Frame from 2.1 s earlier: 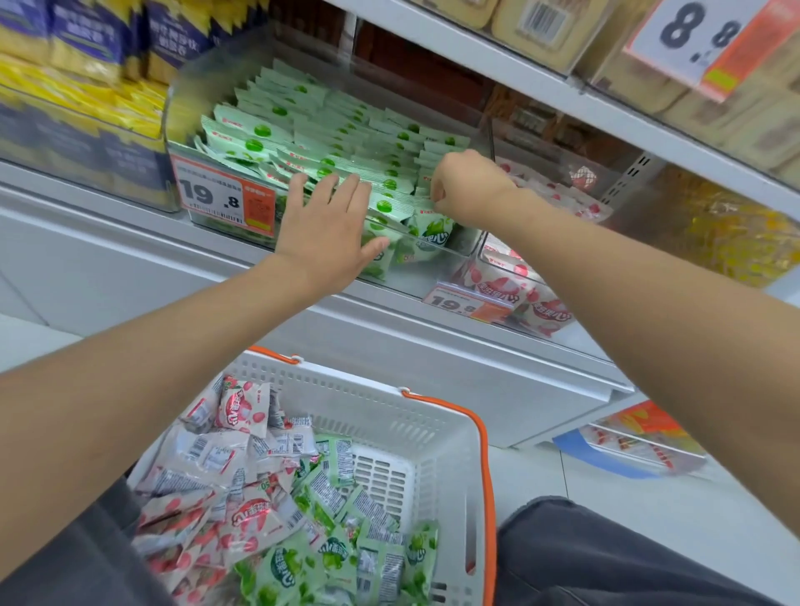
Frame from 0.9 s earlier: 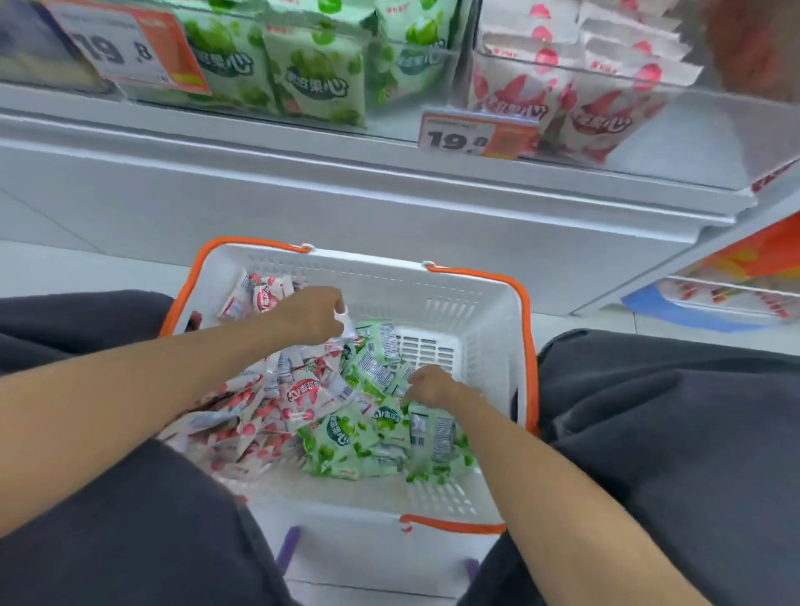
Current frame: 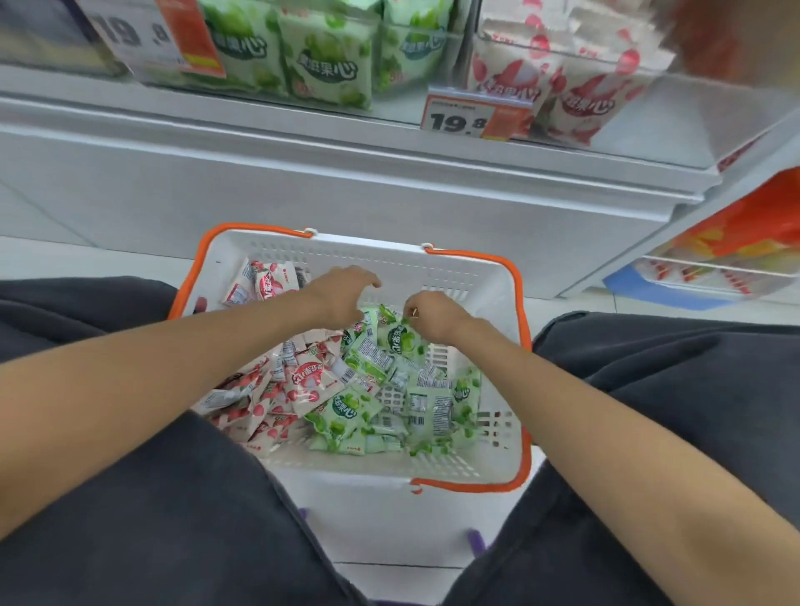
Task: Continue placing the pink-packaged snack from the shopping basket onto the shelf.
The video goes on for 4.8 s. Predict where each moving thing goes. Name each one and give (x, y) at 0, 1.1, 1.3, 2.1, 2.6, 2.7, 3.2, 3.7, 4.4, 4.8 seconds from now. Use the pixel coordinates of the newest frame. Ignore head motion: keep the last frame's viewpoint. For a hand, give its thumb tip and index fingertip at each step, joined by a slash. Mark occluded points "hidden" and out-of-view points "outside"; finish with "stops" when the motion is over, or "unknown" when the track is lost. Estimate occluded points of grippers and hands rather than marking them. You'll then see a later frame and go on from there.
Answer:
green apple candy packet: (395, 335) outside (426, 5) (414, 44) (413, 45) (413, 45) (413, 45) (413, 45) (413, 45) hidden
green apple candy packet: (344, 412) (344, 412) (344, 412) (344, 412) (344, 412) (344, 412) (344, 412) (363, 340) outside outside
left hand: (361, 317)/(377, 282) (356, 63)/outside (358, 73)/outside (344, 75)/(340, 44) (366, 296)/(369, 296) (365, 315)/(367, 313) (339, 322)/(341, 311) (340, 330)/(322, 284) (352, 66)/outside (340, 68)/outside
right hand: (413, 324)/(409, 325) outside outside outside (412, 336)/(408, 337) (407, 383)/(405, 382) (369, 388)/(383, 388) (383, 336)/(383, 332) outside outside

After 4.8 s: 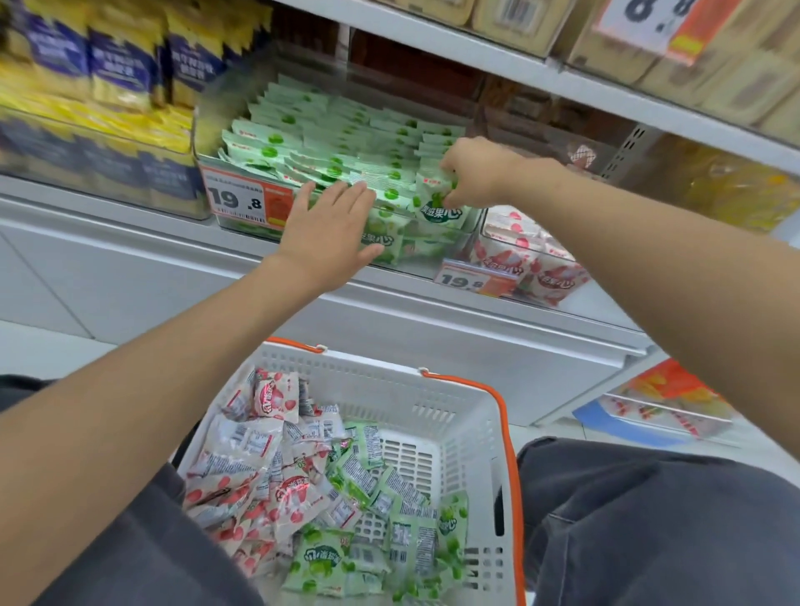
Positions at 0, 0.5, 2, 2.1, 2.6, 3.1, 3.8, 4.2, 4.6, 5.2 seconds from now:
green apple candy packet: (440, 202) (432, 230) (429, 240) stops
green apple candy packet: (320, 560) (320, 560) (320, 560) (320, 560) (320, 560) (388, 440) (424, 329) (477, 165) (448, 169) (449, 192)
left hand: (384, 240)/(371, 184) (384, 243)/(371, 185) (338, 476)/(337, 478) (333, 476)/(335, 475) (331, 473)/(335, 468) (371, 451)/(348, 395) (432, 321)/(393, 323) (377, 200)/(382, 188) (387, 198)/(380, 201) (374, 182)/(370, 192)
right hand: (443, 204)/(450, 175) (437, 224)/(457, 211) (401, 532)/(398, 542) (380, 543)/(382, 558) (376, 577)/(378, 577) (411, 420)/(417, 448) (432, 346)/(442, 296) (480, 178)/(492, 143) (454, 173)/(465, 140) (444, 205)/(463, 175)

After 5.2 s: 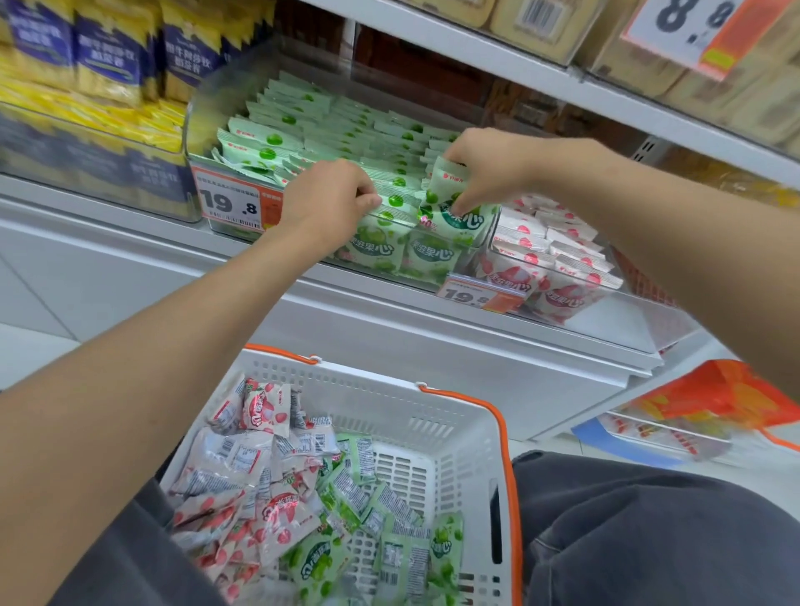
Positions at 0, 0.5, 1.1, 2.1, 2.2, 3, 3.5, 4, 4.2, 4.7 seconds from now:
green apple candy packet: (458, 204) (456, 215) (453, 228) (441, 248) (436, 253) stops
green apple candy packet: (316, 562) (316, 562) (316, 562) (316, 562) (316, 562) (316, 562) (316, 562) (331, 546) (361, 464) (356, 264)
left hand: (378, 190)/(373, 199) (376, 188)/(372, 198) (376, 186)/(371, 196) (379, 189)/(373, 198) (379, 190)/(373, 199) (381, 194)/(379, 198) (340, 415)/(339, 428) (310, 465)/(316, 462) (341, 467)/(358, 434) (342, 283)/(320, 286)
right hand: (452, 217)/(473, 187) (435, 227)/(460, 197) (443, 231)/(471, 207) (405, 218)/(427, 207) (406, 224)/(426, 209) (447, 227)/(439, 224) (401, 453)/(388, 453) (344, 546)/(355, 547) (380, 461)/(380, 466) (371, 270)/(397, 248)

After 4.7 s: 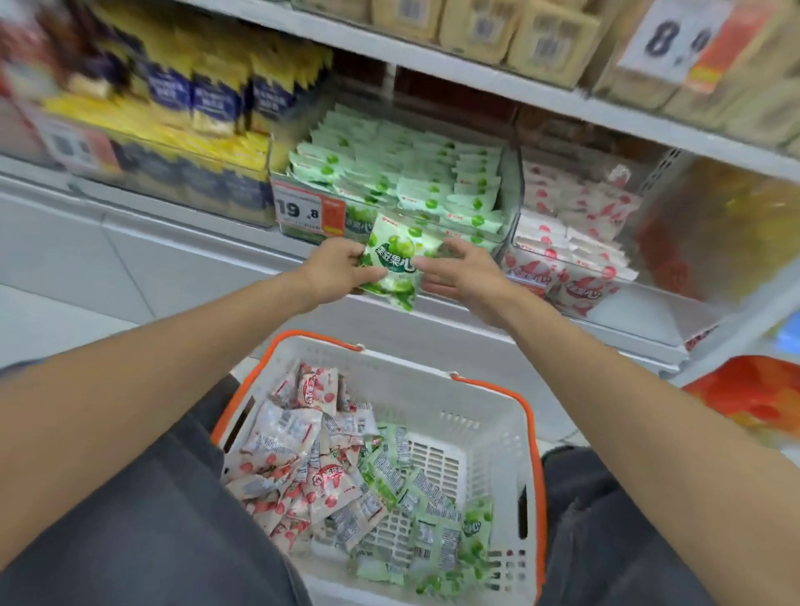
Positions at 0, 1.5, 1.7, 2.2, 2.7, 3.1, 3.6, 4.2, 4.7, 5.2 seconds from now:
green apple candy packet: (398, 259) (369, 84) (358, 87) stops
green apple candy packet: (384, 474) (384, 474) (384, 474) (384, 474) (384, 474) (380, 479) (396, 407) (408, 351) (405, 337) (401, 322)
left hand: (386, 274)/(368, 279) (330, 154)/(330, 174) (328, 153)/(329, 175) (356, 282)/(356, 276) (350, 418)/(350, 424) (324, 439)/(332, 444) (383, 381)/(371, 400) (402, 321)/(401, 332) (390, 292)/(387, 327) (388, 271)/(368, 312)
right hand: (410, 262)/(432, 247) (370, 106)/(391, 98) (377, 117)/(391, 102) (397, 279)/(389, 278) (421, 491)/(418, 491) (390, 494)/(393, 482) (409, 407)/(410, 414) (420, 366)/(422, 362) (402, 327)/(410, 348) (410, 305)/(415, 337)

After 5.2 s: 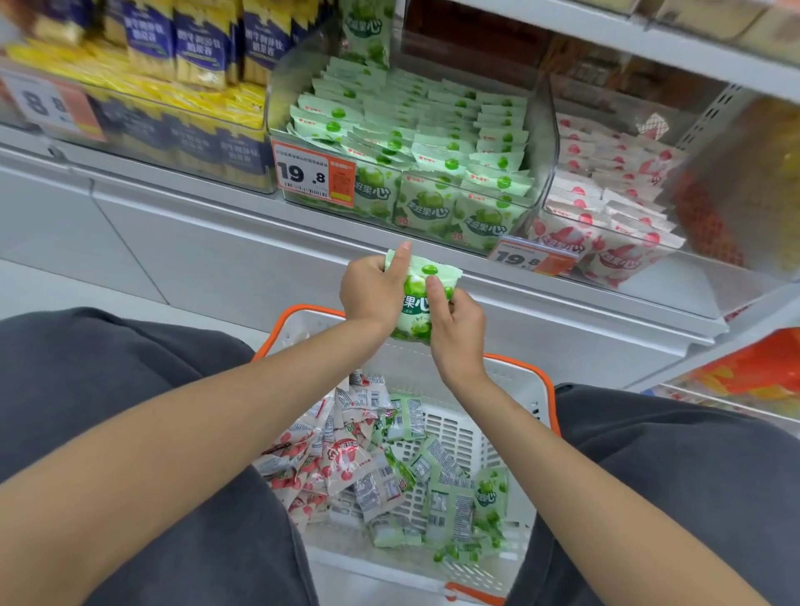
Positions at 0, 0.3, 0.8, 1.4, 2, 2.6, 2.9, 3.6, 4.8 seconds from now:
green apple candy packet: (420, 297) (414, 238) (384, 40) (370, 31) (380, 16) (369, 25) (360, 38) stops
green apple candy packet: (465, 549) (465, 549) (465, 549) (465, 549) (465, 549) (465, 549) (465, 549) (465, 549) (405, 357)
left hand: (404, 240)/(383, 287) (376, 169)/(375, 218) (307, 96)/(305, 102) (307, 101)/(307, 104) (308, 100)/(309, 105) (308, 101)/(309, 105) (310, 104)/(313, 113) (372, 384)/(369, 400) (418, 349)/(418, 357)
right hand: (429, 278)/(435, 314) (407, 239)/(422, 253) (380, 19)/(402, 33) (373, 38)/(393, 44) (371, 36)/(395, 38) (368, 38)/(395, 35) (370, 80)/(368, 76) (444, 459)/(448, 467) (425, 339)/(415, 355)

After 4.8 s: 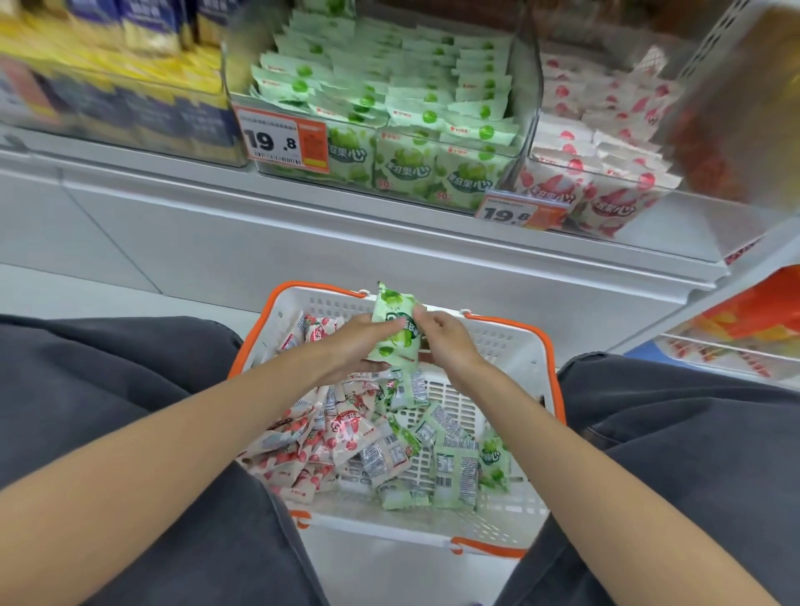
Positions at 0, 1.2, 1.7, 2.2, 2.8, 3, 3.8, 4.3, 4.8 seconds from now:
green apple candy packet: (395, 325) (381, 184) outside outside outside outside hidden hidden hidden
green apple candy packet: (494, 457) (494, 457) (494, 457) (494, 457) (494, 457) (494, 457) (494, 457) (481, 466) (402, 323)
left hand: (409, 316)/(411, 325) (318, 157)/(339, 207) (242, 38)/(234, 48) (244, 47)/(240, 56) (244, 39)/(236, 46) (260, 66)/(253, 73) (365, 376)/(369, 384) (372, 387)/(374, 392) (397, 297)/(398, 303)
right hand: (415, 305)/(407, 322) (381, 209)/(393, 193) outside outside (324, 23)/(346, 8) (346, 67)/(346, 60) (455, 463)/(453, 464) (440, 426)/(443, 431) (418, 305)/(409, 312)

